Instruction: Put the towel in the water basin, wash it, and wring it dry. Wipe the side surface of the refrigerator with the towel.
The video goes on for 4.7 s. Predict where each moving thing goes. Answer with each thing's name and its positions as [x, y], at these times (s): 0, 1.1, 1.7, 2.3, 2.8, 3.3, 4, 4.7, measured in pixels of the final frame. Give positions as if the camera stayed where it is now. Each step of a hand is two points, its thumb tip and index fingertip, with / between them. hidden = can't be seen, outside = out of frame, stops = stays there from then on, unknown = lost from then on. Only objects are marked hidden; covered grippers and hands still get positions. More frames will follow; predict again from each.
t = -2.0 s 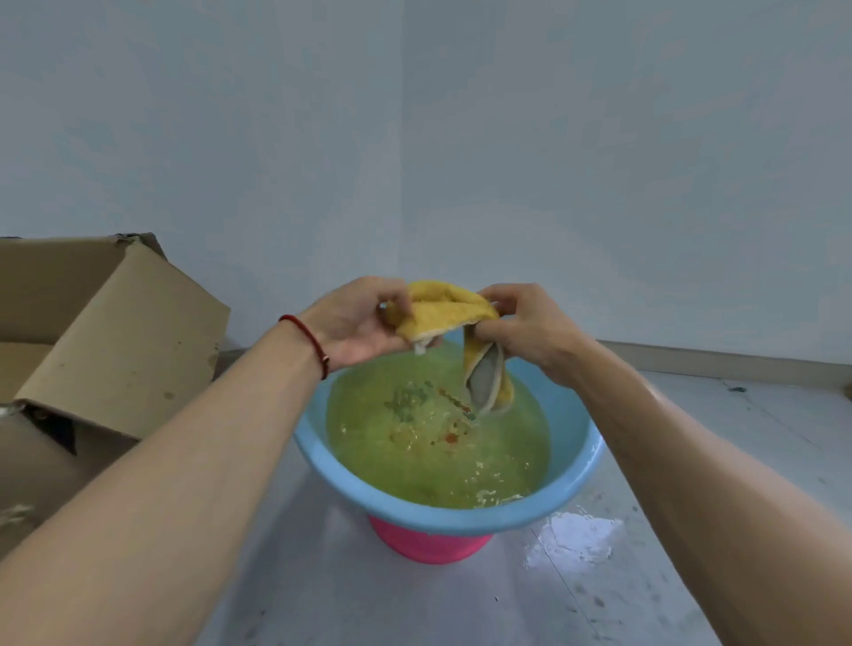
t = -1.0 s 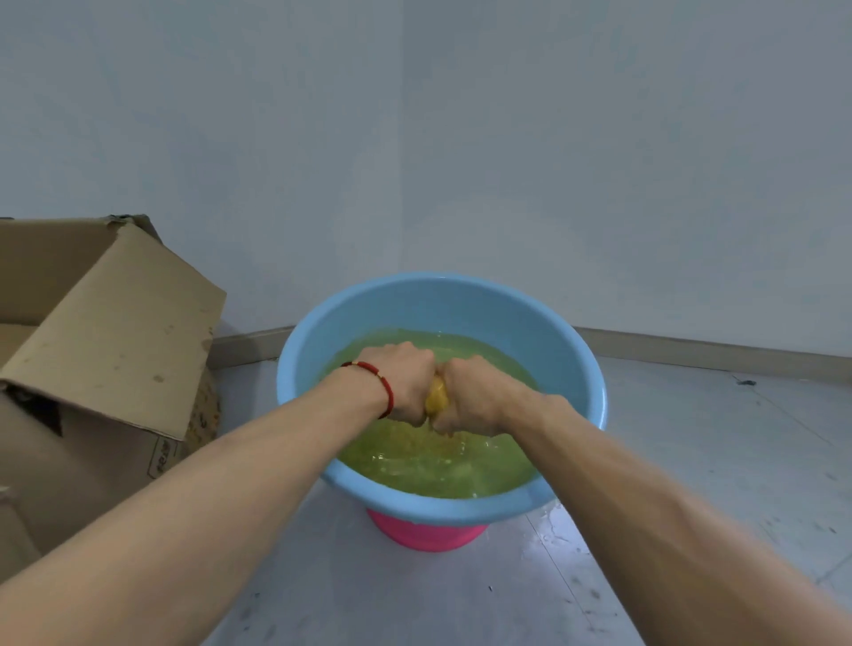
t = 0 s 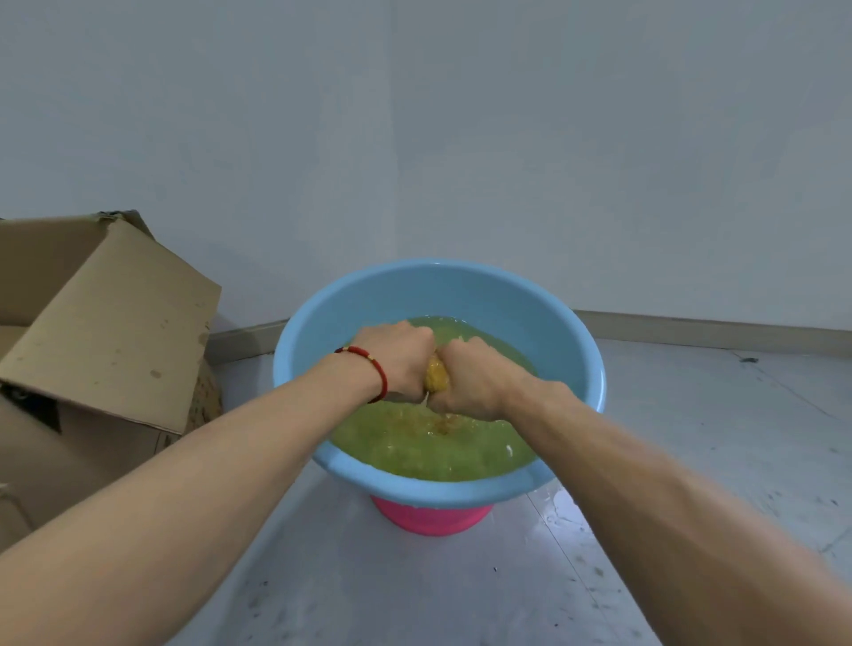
yellow towel: [435, 373] [437, 377] [450, 354] [589, 23] hidden hidden hidden hidden
left hand: [412, 383]/[409, 375] [417, 372]/[407, 371] [453, 401]/[451, 387] outside/[603, 11] unknown
right hand: [434, 404]/[446, 396] [438, 405]/[447, 401] [475, 364]/[456, 342] [574, 48]/[610, 94] unknown

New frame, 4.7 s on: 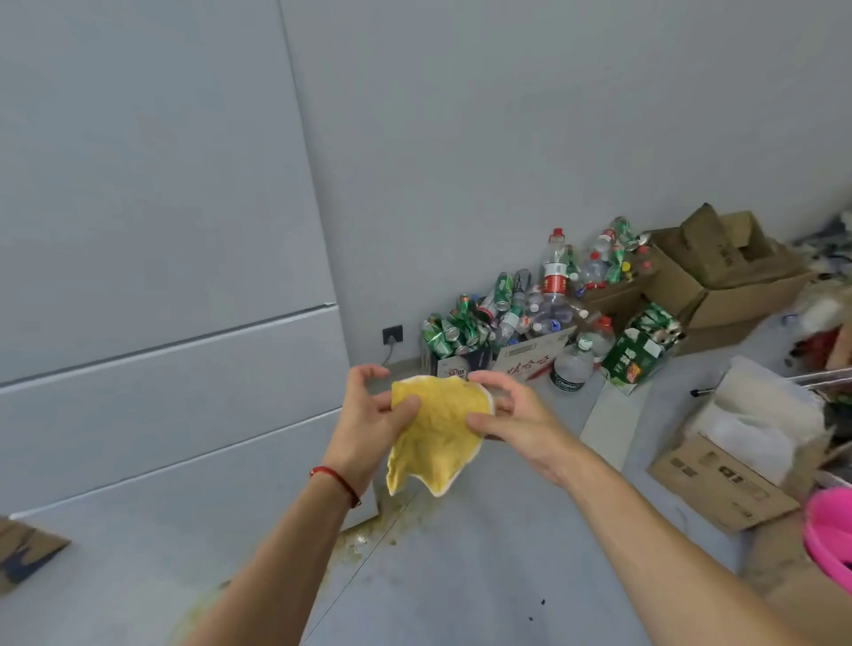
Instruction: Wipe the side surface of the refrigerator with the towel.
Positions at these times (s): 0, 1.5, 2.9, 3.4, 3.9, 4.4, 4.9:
yellow towel: [438, 429] outside [291, 61] [319, 241] [318, 228] [362, 351] [353, 383]
left hand: [418, 402]/[394, 376] outside outside [288, 133]/[315, 79] [273, 268]/[296, 206] [327, 371]/[341, 314] [340, 404]/[342, 367]
right hand: [465, 420]/[471, 376] outside [276, 84]/[291, 16] [308, 263]/[327, 218] [304, 240]/[319, 206] [348, 358]/[356, 330] [347, 399]/[352, 368]

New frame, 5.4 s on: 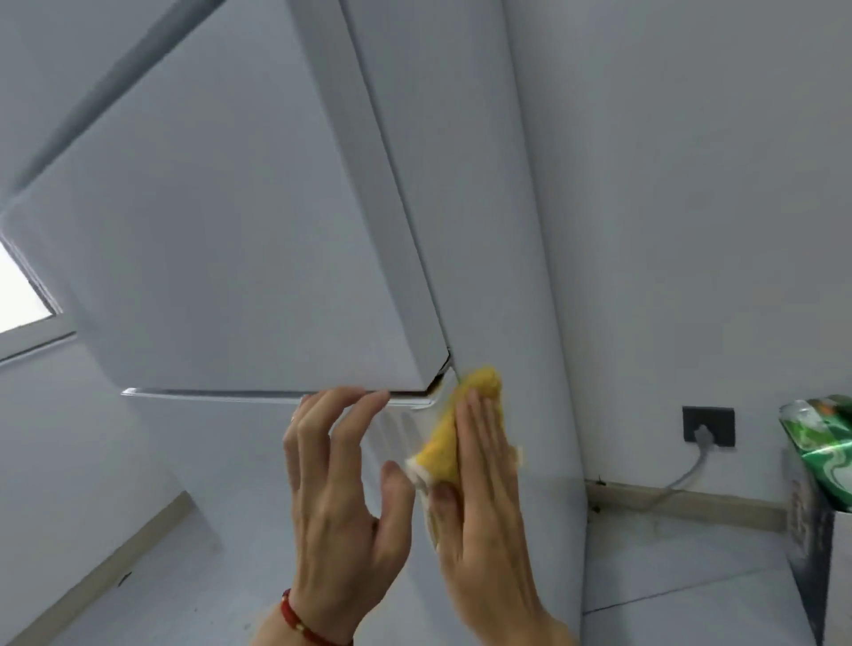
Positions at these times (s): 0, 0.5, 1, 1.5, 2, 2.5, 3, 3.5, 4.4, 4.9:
yellow towel: [458, 436] [437, 414] [440, 409] [446, 410] [487, 513] [486, 522] outside outside outside outside
left hand: [389, 460]/[383, 396] [363, 442]/[373, 408] [375, 436]/[396, 400] [377, 443]/[393, 402] [446, 515]/[402, 423] [443, 622]/[432, 569] outside outside outside outside
right hand: [432, 467]/[465, 396] [420, 429]/[437, 379] [424, 427]/[438, 388] [429, 424]/[440, 386] [463, 552]/[507, 483] [463, 553]/[512, 495] outside outside outside outside

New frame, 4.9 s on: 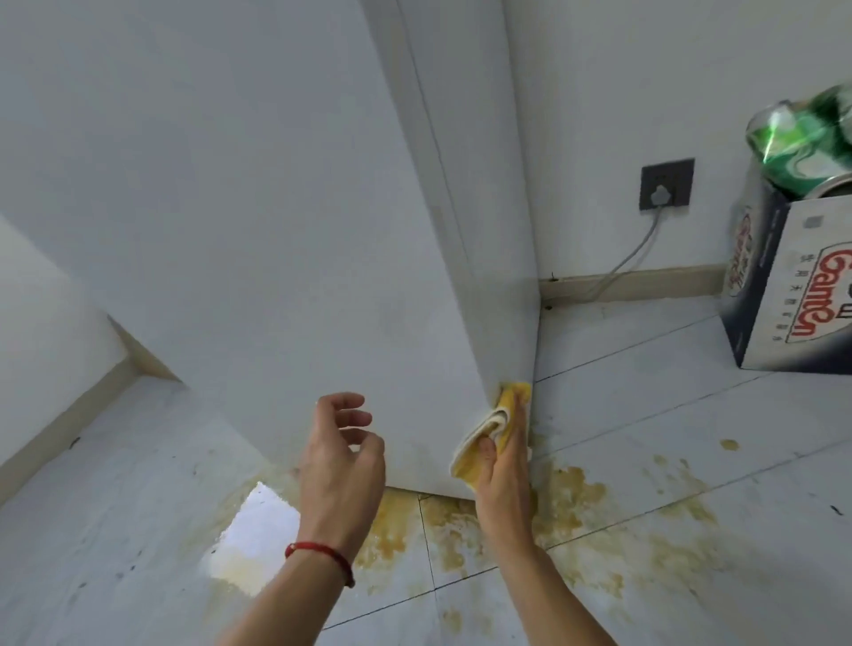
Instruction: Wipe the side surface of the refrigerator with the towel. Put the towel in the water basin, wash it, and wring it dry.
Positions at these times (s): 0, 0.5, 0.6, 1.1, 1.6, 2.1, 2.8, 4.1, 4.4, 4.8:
yellow towel: [490, 433] [383, 97] [383, 111] [419, 273] outside outside [444, 295] hidden hidden hidden
left hand: [367, 437]/[367, 401] [342, 425]/[333, 387] [331, 410]/[320, 370] [353, 416]/[322, 367] [191, 90]/outside [100, 38]/outside [312, 321]/[296, 277] unknown
right hand: [491, 429]/[521, 392] [347, 82]/outside [355, 118]/[431, 28] [405, 258]/[444, 193] outside [219, 44]/outside [419, 308]/[470, 233] unknown

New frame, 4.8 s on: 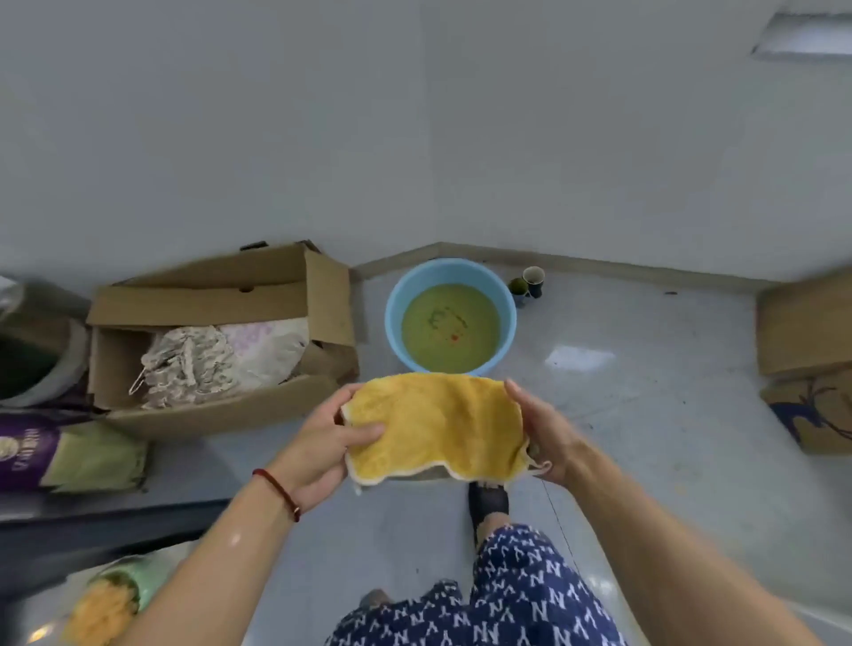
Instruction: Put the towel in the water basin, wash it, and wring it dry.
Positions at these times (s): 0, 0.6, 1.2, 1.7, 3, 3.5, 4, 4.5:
yellow towel: [437, 426] [432, 281] [445, 321] [443, 313] [444, 313] [447, 324] [448, 319] [449, 310]
left hand: [383, 436]/[382, 396] [380, 276]/[386, 278] [435, 319]/[425, 321] [437, 307]/[444, 321] [439, 308]/[449, 324] [430, 316]/[431, 324] [435, 311]/[434, 318] [438, 308]/[449, 318]
right hand: [495, 383]/[472, 407] [482, 278]/[484, 257] [454, 318]/[456, 305] [441, 300]/[444, 313] [437, 295]/[444, 310] [459, 312]/[458, 312] [457, 301]/[462, 302] [445, 298]/[445, 311]

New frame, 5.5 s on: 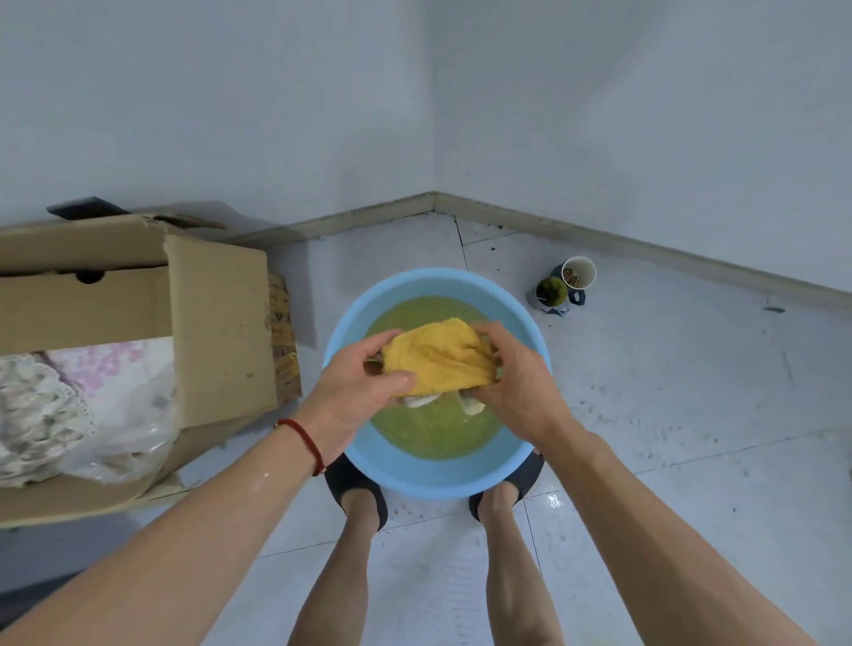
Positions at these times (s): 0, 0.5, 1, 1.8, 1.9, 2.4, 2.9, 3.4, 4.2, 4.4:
yellow towel: [438, 360] [484, 402] [456, 423] [453, 400] [447, 400] [451, 404] [454, 399] [448, 388] [468, 438] [447, 429]
left hand: [424, 386]/[420, 337] [473, 406]/[481, 379] [430, 402]/[442, 390] [422, 384]/[440, 380] [415, 379]/[439, 367] [428, 431]/[431, 428] [428, 377]/[443, 367] [431, 420]/[426, 411] [451, 383]/[461, 392] [430, 386]/[435, 401]
right hand: [464, 389]/[467, 342] [526, 355]/[493, 373] [433, 449]/[446, 444] [464, 349]/[432, 385] [451, 361]/[415, 417] [449, 429]/[456, 391] [419, 428]/[416, 419] [454, 392]/[449, 372] [448, 475]/[427, 455] [437, 467]/[453, 462]

